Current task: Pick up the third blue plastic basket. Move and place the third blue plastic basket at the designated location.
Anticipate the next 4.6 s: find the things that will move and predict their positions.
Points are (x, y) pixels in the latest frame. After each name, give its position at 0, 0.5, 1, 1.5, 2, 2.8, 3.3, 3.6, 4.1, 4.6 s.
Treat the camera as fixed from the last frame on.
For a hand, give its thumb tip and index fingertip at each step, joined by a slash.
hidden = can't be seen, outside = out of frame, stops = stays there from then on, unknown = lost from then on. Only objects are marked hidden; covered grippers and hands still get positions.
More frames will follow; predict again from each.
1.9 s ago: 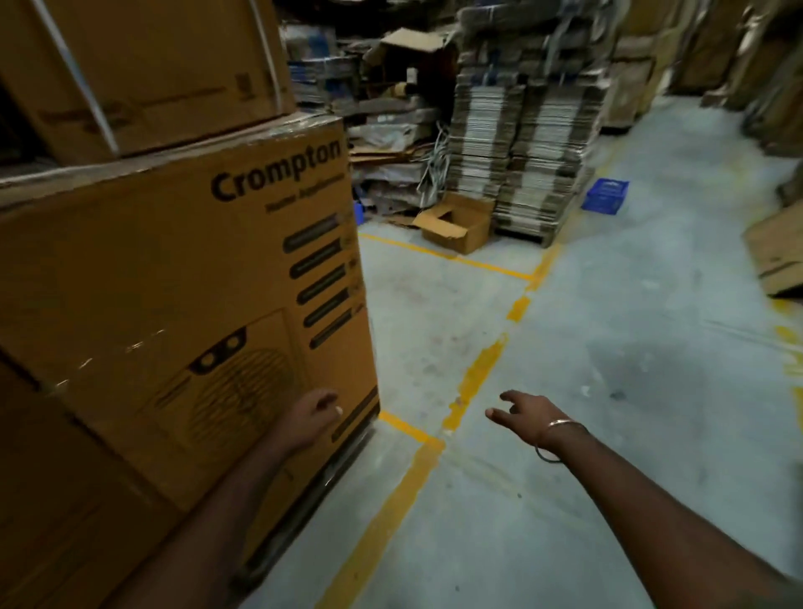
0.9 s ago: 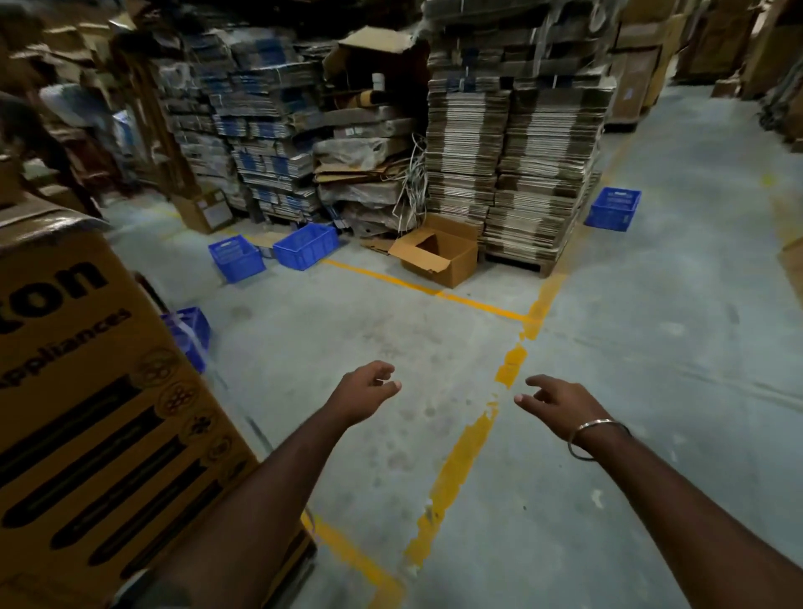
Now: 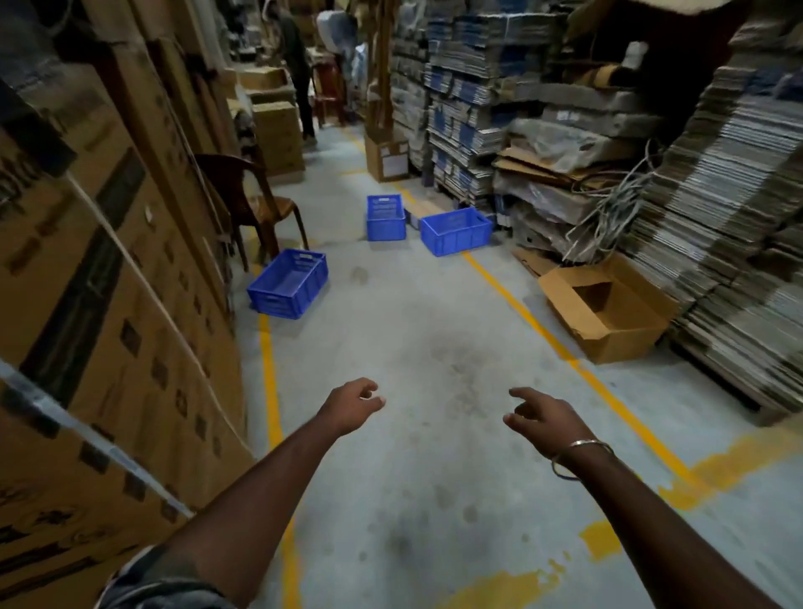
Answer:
blue plastic basket with solid bottom: (289, 283) (289, 283) (289, 283) (289, 283) (289, 283) (289, 283) (289, 280) (286, 268) (277, 222) (287, 222)
left hand: (384, 402)/(377, 392) (353, 298)/(347, 296) (322, 233)/(313, 237) (276, 205)/(271, 215) (273, 205)/(269, 208) (278, 255)/(274, 262) (280, 293)/(278, 298) (282, 279)/(278, 284) (296, 228)/(291, 233) (337, 211)/(333, 220)
right hand: (506, 418)/(510, 395) (459, 287)/(458, 277) (401, 215)/(398, 210) (335, 189)/(334, 187) (314, 182)/(312, 183) (298, 228)/(298, 229) (312, 253)/(308, 250) (308, 238)/(302, 235) (292, 186)/(282, 186) (277, 184)/(261, 186)

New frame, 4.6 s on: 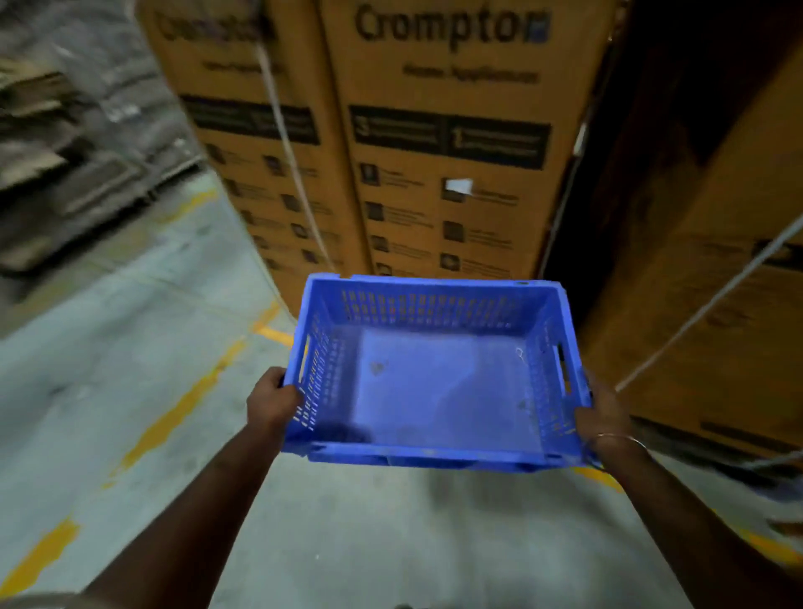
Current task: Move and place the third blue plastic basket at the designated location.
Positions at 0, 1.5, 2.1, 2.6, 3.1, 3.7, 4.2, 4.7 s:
blue plastic basket with solid bottom: (435, 374) (91, 305) (84, 244) (120, 196) (179, 167) (251, 155) (291, 161) (326, 185)
left hand: (297, 398)/(298, 386) outside outside outside (61, 119)/(55, 121) (155, 90)/(151, 93) (213, 78)/(213, 81) (276, 87)/(277, 88)
right hand: (574, 409)/(576, 370) (129, 216)/(131, 207) (102, 168)/(109, 164) (122, 128)/(132, 126) (160, 109)/(172, 108) (224, 94)/(232, 94) (250, 103)/(254, 106) (272, 121)/(273, 130)

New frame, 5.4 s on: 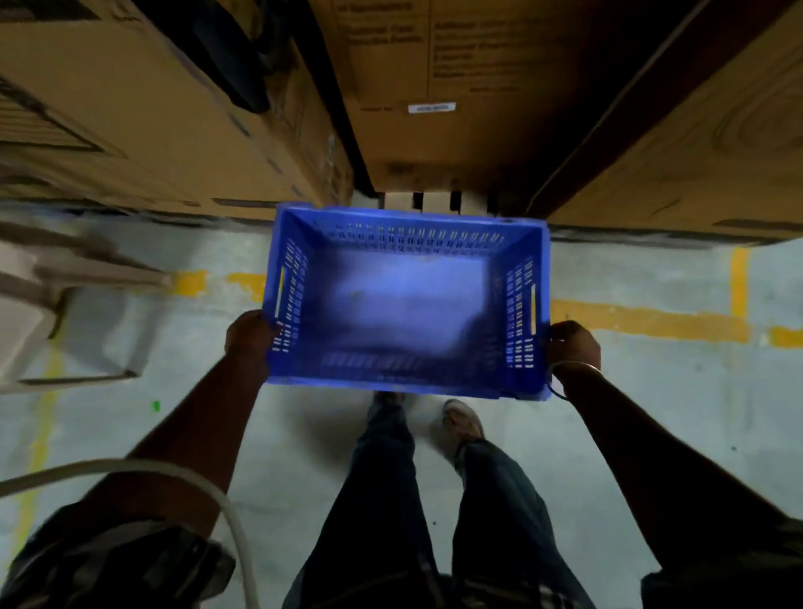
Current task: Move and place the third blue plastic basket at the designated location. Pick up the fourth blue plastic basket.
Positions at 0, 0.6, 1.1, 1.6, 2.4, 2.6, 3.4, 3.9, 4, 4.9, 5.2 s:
blue plastic basket with solid bottom: (409, 301) (411, 299) (410, 301) (417, 287) (417, 287) (417, 287) hidden hidden hidden hidden hidden
left hand: (284, 334)/(275, 321) (284, 301)/(287, 281) (296, 305)/(281, 281) (321, 308)/(313, 282) outside outside outside outside unknown
right hand: (544, 342)/(545, 340) (504, 324)/(510, 318) (490, 327)/(507, 319) (483, 335)/(518, 313) outside outside unknown

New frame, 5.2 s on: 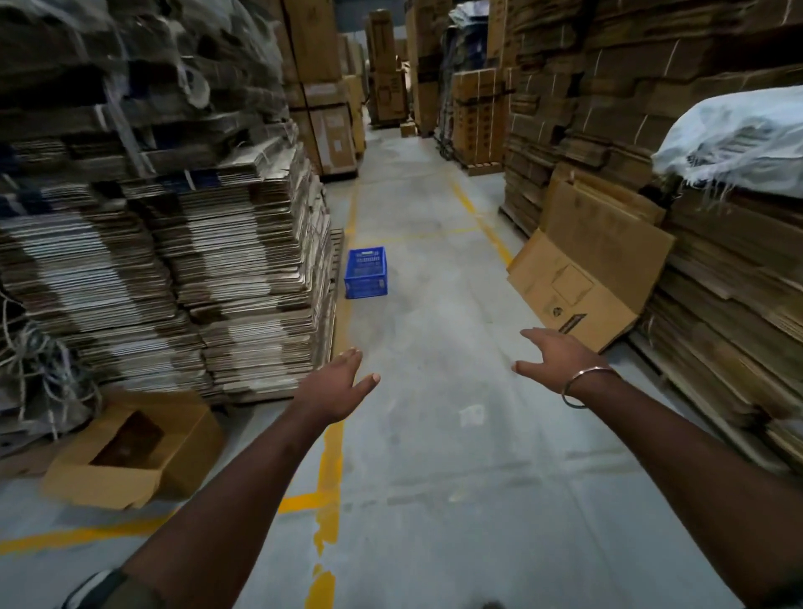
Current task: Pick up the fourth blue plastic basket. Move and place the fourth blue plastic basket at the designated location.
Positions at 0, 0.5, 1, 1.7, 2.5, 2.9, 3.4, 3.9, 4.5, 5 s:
blue plastic basket with lattice bottom: (366, 272) (366, 272) (366, 272) (366, 272) (366, 272) (366, 272) (365, 273) (362, 292) (365, 273) (379, 239)
left hand: (375, 376)/(358, 350) (397, 264)/(378, 271) (392, 212)/(380, 210) (384, 186)/(379, 193) (352, 202)/(347, 208) (359, 232)/(355, 239) (368, 270)/(364, 274) (361, 285)/(354, 290) (353, 266)/(352, 270) (363, 233)/(365, 239)
right hand: (513, 366)/(524, 331) (479, 256)/(485, 242) (453, 204)/(457, 196) (418, 174)/(417, 170) (374, 188)/(371, 187) (372, 216)/(369, 216) (378, 252)/(374, 252) (379, 263)/(372, 257) (380, 239)/(378, 238) (393, 199)/(390, 198)

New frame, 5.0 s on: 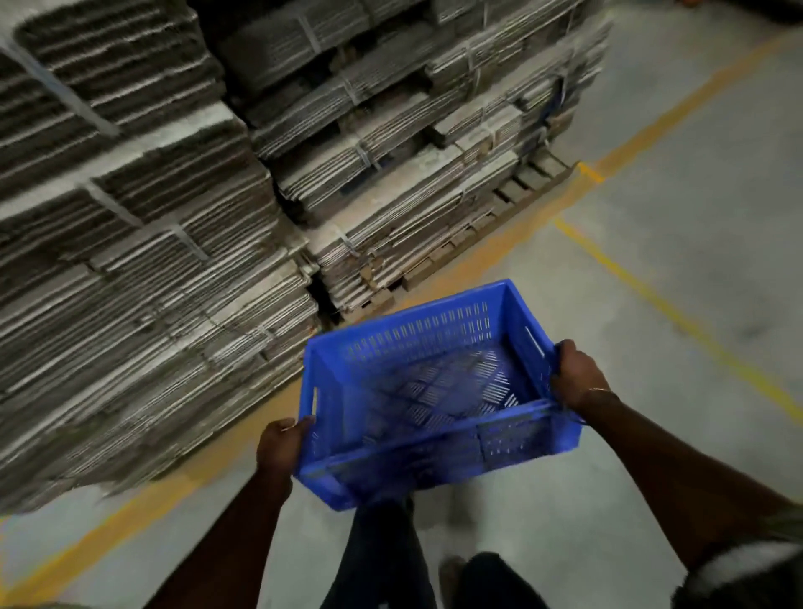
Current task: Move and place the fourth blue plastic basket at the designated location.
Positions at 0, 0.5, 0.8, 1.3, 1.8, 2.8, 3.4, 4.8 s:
blue plastic basket with lattice bottom: (433, 394) (384, 466) (235, 608) outside outside hidden hidden hidden
left hand: (312, 425)/(304, 440) outside outside unknown
right hand: (556, 379)/(562, 360) (561, 498)/(564, 467) outside outside outside unknown

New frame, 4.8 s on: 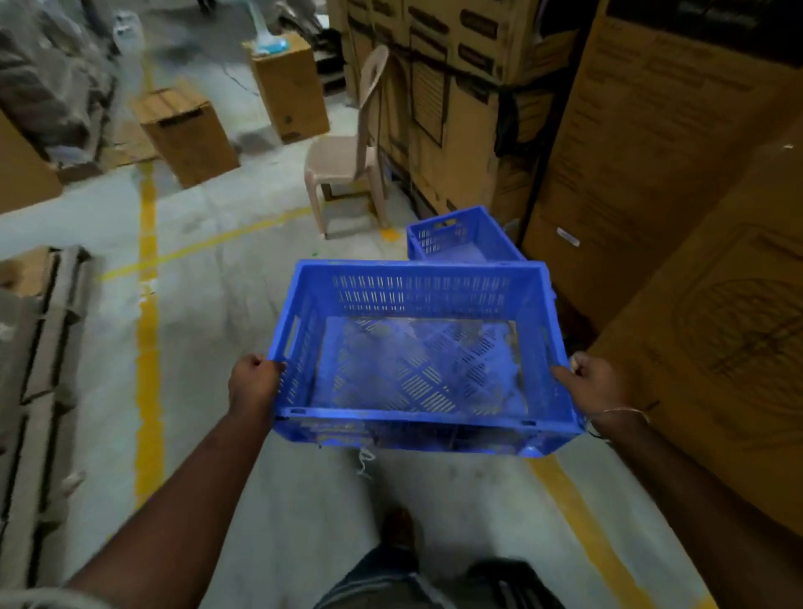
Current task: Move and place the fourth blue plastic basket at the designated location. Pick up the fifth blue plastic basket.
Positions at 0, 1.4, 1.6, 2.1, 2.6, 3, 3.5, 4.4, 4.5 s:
blue plastic basket with lattice bottom: (424, 357) (477, 231) (479, 231) (480, 236) (477, 234) (477, 234) (477, 234) hidden hidden
left hand: (284, 367)/(277, 373) (425, 176)/(426, 178) (424, 176)/(428, 179) (424, 184)/(434, 181) (452, 220)/(464, 218) (500, 298)/(519, 304) (625, 470)/(645, 482) outside outside
right hand: (554, 372)/(581, 384) (490, 274)/(496, 276) (489, 274)/(496, 278) (485, 277)/(502, 285) (489, 301)/(510, 302) (506, 409)/(527, 417) outside outside outside

